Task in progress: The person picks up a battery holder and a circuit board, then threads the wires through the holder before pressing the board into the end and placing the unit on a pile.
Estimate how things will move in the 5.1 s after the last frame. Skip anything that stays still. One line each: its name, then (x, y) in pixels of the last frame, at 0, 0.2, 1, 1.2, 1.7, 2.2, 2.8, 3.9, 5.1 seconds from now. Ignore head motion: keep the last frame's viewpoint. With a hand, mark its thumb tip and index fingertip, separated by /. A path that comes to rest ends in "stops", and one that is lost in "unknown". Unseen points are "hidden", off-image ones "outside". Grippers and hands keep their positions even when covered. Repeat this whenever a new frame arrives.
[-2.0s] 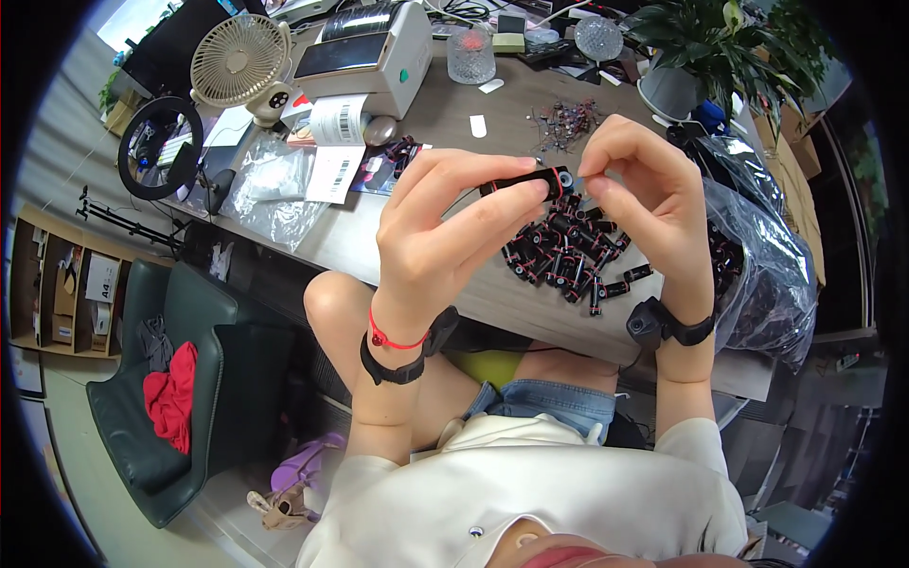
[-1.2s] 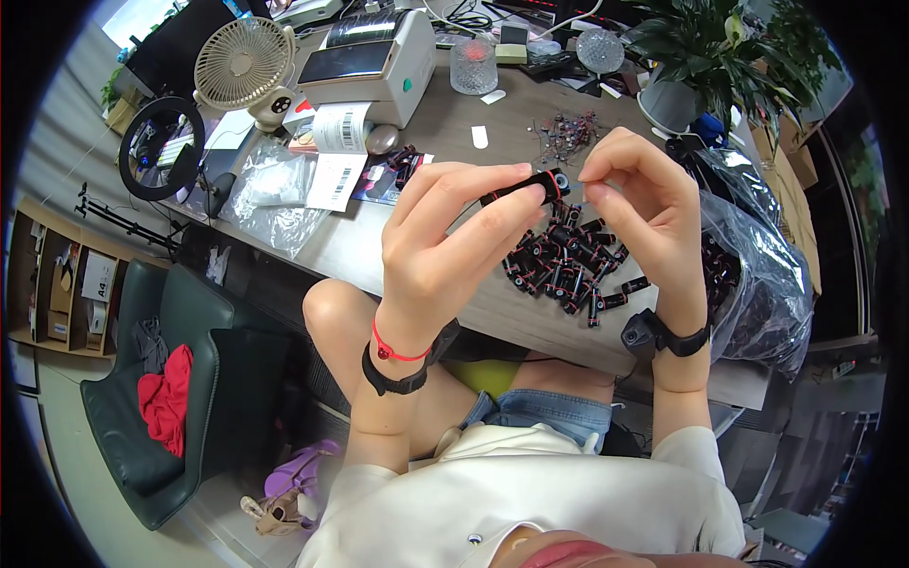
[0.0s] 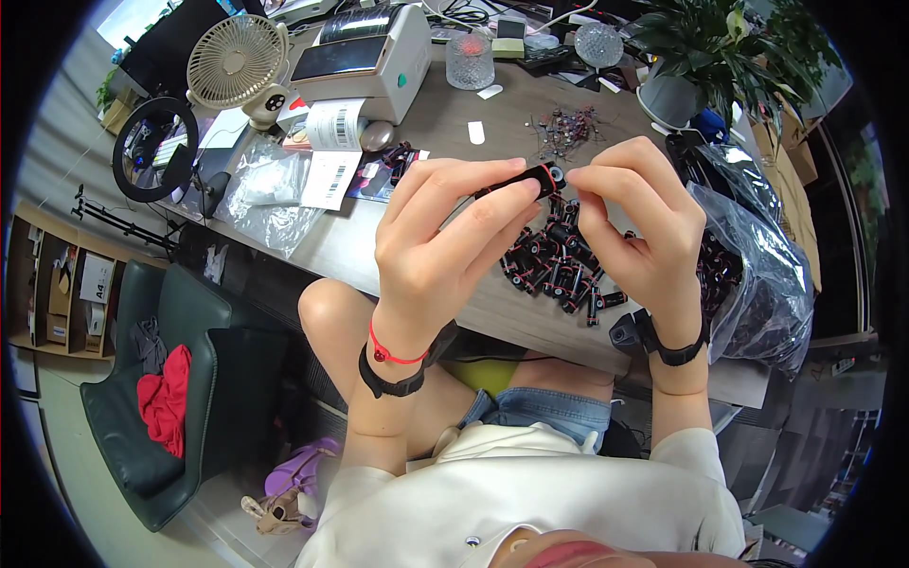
black cylindrical battery holder with red rings: (523, 182) (523, 182) (530, 186) (531, 188) (529, 193) (529, 184) (513, 182) (482, 182) (500, 172)
left hand: (518, 206)/(528, 183) (516, 206)/(527, 187) (519, 208)/(528, 185) (520, 210)/(529, 187) (521, 215)/(525, 204) (512, 202)/(520, 189) (513, 192)/(515, 185) (456, 165)/(451, 153) (537, 193)/(522, 145)
right hand: (593, 192)/(581, 177) (592, 190)/(581, 177) (590, 197)/(586, 176) (588, 196)/(583, 175) (579, 209)/(562, 173) (576, 206)/(563, 169) (556, 199)/(545, 162) (512, 193)/(517, 186) (563, 178)/(566, 165)

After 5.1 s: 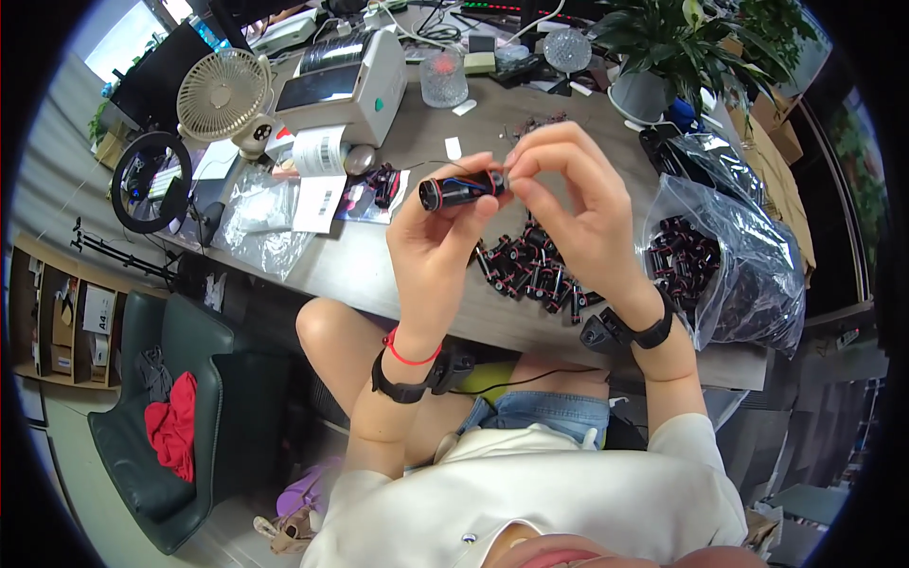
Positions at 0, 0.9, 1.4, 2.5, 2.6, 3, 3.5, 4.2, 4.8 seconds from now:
black cylindrical battery holder with red rings: (462, 189) (470, 208) (465, 213) (478, 218) (478, 224) (487, 235) (485, 232) (472, 216) (474, 222)
small round circuit board with wires: (507, 177) (510, 196) hidden (514, 205) (515, 206) hidden hidden hidden hidden
left hand: (497, 204)/(481, 161) (508, 227)/(493, 185) (507, 230)/(493, 187) (502, 224)/(496, 186) (498, 226)/(492, 191) (492, 225)/(505, 190) (493, 222)/(497, 194) (498, 212)/(489, 181) (510, 218)/(497, 181)
right hand: (520, 188)/(521, 175) (513, 208)/(516, 198) (509, 214)/(508, 205) (531, 206)/(531, 194) (532, 208)/(530, 198) (535, 207)/(534, 198) (525, 206)/(530, 196) (507, 200)/(493, 200) (512, 201)/(504, 200)

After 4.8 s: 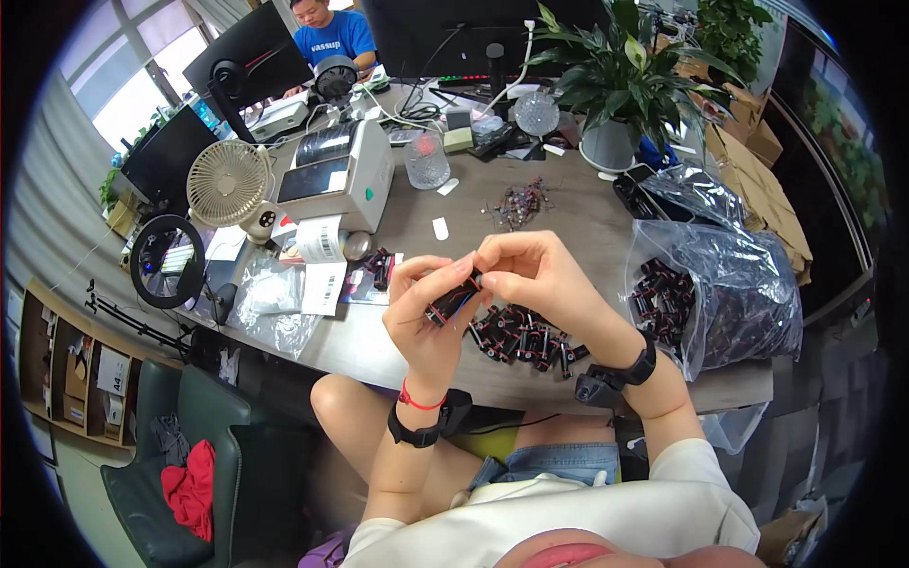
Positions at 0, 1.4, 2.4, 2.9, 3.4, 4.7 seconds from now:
black cylindrical battery holder with red rings: (453, 298) (463, 278) (477, 285) (483, 285) (470, 280) (405, 243)
left hand: (486, 291)/(468, 262) (471, 277)/(467, 249) (483, 282)/(480, 258) (484, 279)/(483, 258) (479, 287)/(465, 256) (423, 235)/(419, 222)
right hand: (483, 277)/(477, 277) (479, 267)/(475, 265) (488, 270)/(491, 271) (493, 265)/(492, 266) (491, 273)/(491, 278) (554, 179)/(553, 201)

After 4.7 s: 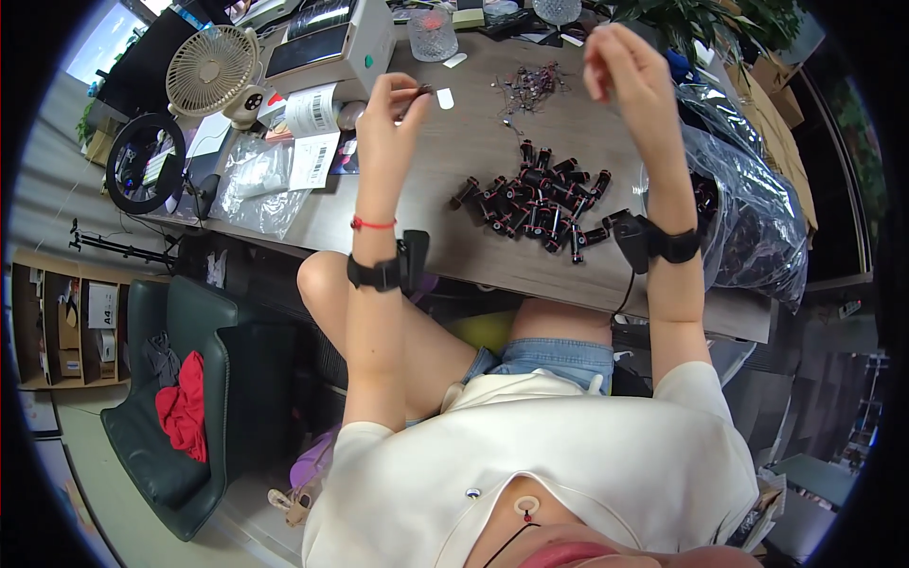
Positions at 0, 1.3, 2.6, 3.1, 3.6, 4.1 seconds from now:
black cylindrical battery holder with red rings: (464, 193) (456, 171) (426, 70) (469, 75) (465, 92) (471, 108)
small round circuit board with wires: hidden (528, 100) (493, 71) (509, 88) (515, 95) (563, 139)
left hand: (432, 97)/(428, 84) (455, 190)/(462, 164) (467, 95)/(463, 75) (495, 96)/(476, 55) (472, 90)/(458, 75) (505, 117)/(491, 75)
right hand: (591, 46)/(585, 69) (527, 98)/(531, 94) (505, 83)/(503, 84) (531, 76)/(523, 76) (535, 102)/(529, 83) (575, 137)/(571, 119)

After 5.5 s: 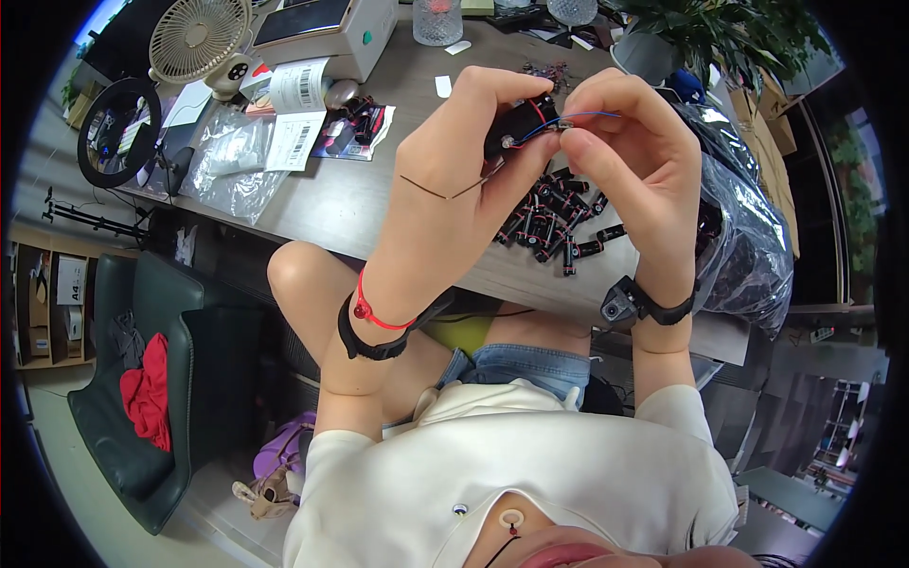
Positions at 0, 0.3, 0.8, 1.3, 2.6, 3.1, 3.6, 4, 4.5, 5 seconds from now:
black cylindrical battery holder with red rings: (520, 125) (530, 125) (497, 101) (497, 133) (535, 127) (535, 134) (540, 157) (546, 152) (545, 153) (535, 140)
small round circuit board with wires: (561, 125) (581, 140) (577, 150) (560, 123) (573, 118) (604, 152) (571, 146) (571, 140) (572, 139) (547, 130)
left hand: (545, 139)/(534, 87) (577, 174)/(557, 89) (388, 50)/(540, 87) (543, 159)/(544, 105) (543, 139)/(560, 80) (569, 162)/(545, 84) (566, 172)/(552, 104) (553, 165)/(564, 97) (543, 168)/(561, 104) (520, 162)/(544, 99)
right hand: (570, 144)/(567, 105) (590, 146)/(593, 114) (590, 152)/(586, 127) (573, 127)/(603, 83) (577, 131)/(638, 81) (599, 158)/(653, 81) (581, 147)/(637, 101) (569, 162)/(586, 137) (575, 159)/(585, 140) (559, 155)/(568, 132)

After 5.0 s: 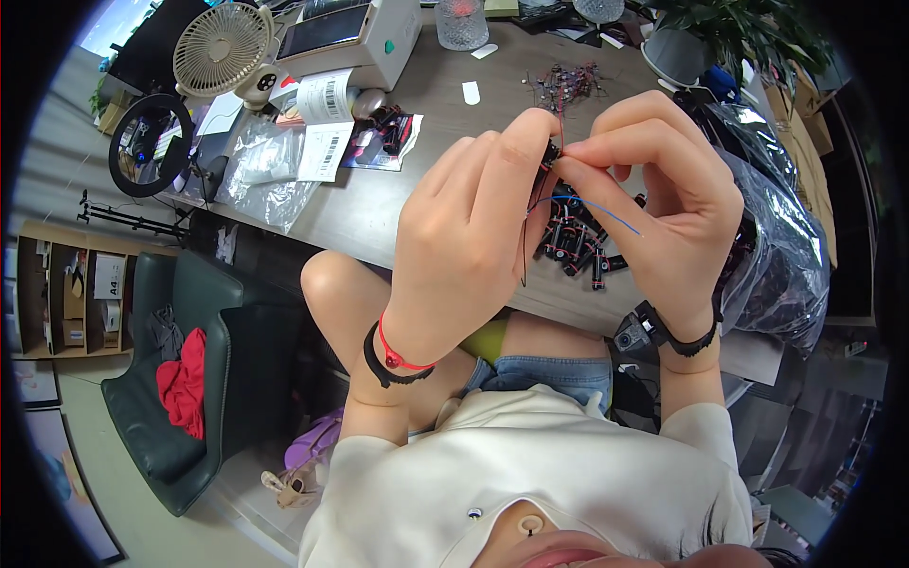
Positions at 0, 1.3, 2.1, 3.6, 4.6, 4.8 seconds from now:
black cylindrical battery holder with red rings: (544, 163) (566, 176) (549, 176) (510, 174) (537, 135) (530, 132)
small round circuit board with wires: (557, 152) (575, 163) (562, 167) (533, 158) (559, 132) (565, 129)
left hand: (532, 184)/(549, 121) (549, 188)/(568, 123) (549, 191)/(555, 132) (536, 185)/(535, 141) (546, 151)/(528, 99) (544, 149)/(519, 100)
right hand: (571, 178)/(578, 154) (584, 183)/(588, 156) (570, 187)/(577, 157) (559, 176)/(556, 161) (573, 149)/(596, 123) (577, 133)/(588, 118)

